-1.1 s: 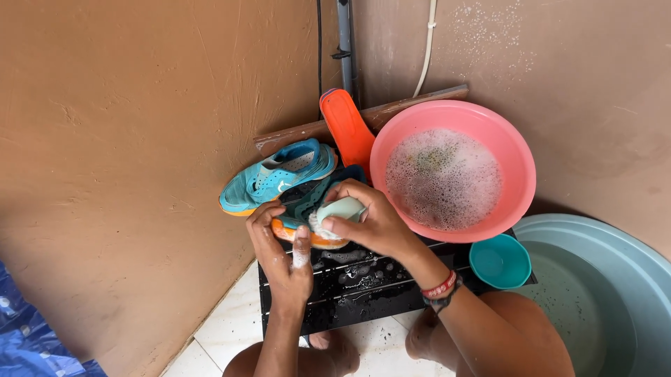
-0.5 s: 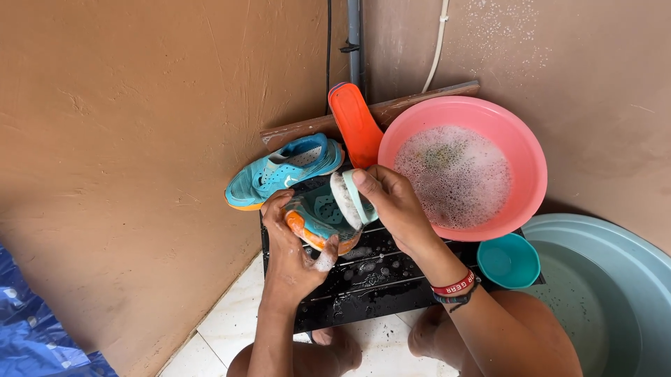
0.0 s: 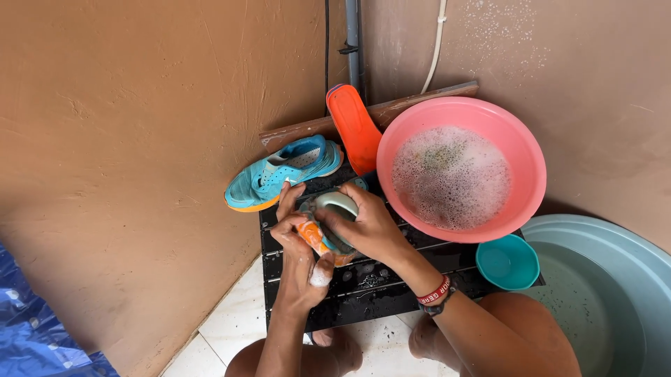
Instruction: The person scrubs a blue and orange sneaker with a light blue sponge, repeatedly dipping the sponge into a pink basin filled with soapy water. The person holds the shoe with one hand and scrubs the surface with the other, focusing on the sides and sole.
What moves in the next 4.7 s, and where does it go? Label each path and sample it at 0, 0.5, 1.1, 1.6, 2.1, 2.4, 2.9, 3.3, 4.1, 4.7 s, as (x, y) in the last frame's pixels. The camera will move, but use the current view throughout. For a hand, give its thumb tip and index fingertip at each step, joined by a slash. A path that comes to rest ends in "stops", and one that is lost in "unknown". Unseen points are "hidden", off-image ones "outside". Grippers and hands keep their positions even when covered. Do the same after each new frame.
light blue scrub brush: (335, 215) (328, 224) (323, 224) (325, 228) (326, 232) (332, 215) (333, 230) (328, 217) (323, 224) (317, 225)
left hand: (333, 251)/(306, 220) (303, 249)/(291, 216) (282, 238)/(290, 217) (295, 228)/(287, 221) (295, 233)/(293, 226) (300, 236)/(291, 226) (306, 241)/(290, 220) (294, 237)/(283, 221) (307, 229)/(283, 213) (296, 228)/(273, 212)
right hand: (318, 212)/(328, 204) (316, 221)/(318, 209) (309, 227)/(319, 213) (313, 230)/(319, 219) (314, 230)/(317, 219) (313, 209)/(318, 197) (320, 240)/(315, 220) (315, 219)/(316, 206) (308, 222)/(319, 214) (303, 225)/(309, 215)

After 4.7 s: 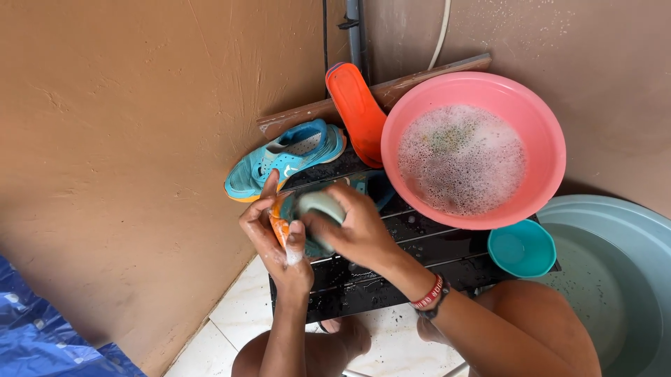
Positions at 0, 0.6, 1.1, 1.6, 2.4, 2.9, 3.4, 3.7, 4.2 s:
blue and orange sneaker: (325, 209) (315, 213) (323, 221) (351, 236) (351, 238) (355, 232) (351, 231) (355, 226) (342, 236)
light blue scrub brush: (319, 216) (359, 181) (405, 166) (456, 172) (429, 165) (430, 162) (431, 169) (427, 161) (424, 166)
left hand: (296, 221)/(272, 205) (282, 214)/(257, 190) (266, 214)/(254, 192) (293, 249)/(284, 232) (413, 263)/(383, 204) (395, 246)/(396, 205) (382, 246)/(401, 203) (380, 256)/(411, 233) (377, 312)/(390, 282)
right hand: (305, 217)/(310, 205) (350, 180)/(350, 174) (392, 152)/(387, 143) (433, 184)/(452, 163) (417, 175)/(436, 154) (413, 178)/(427, 160) (410, 181)/(429, 159) (406, 182)/(421, 159) (408, 177)/(429, 160)

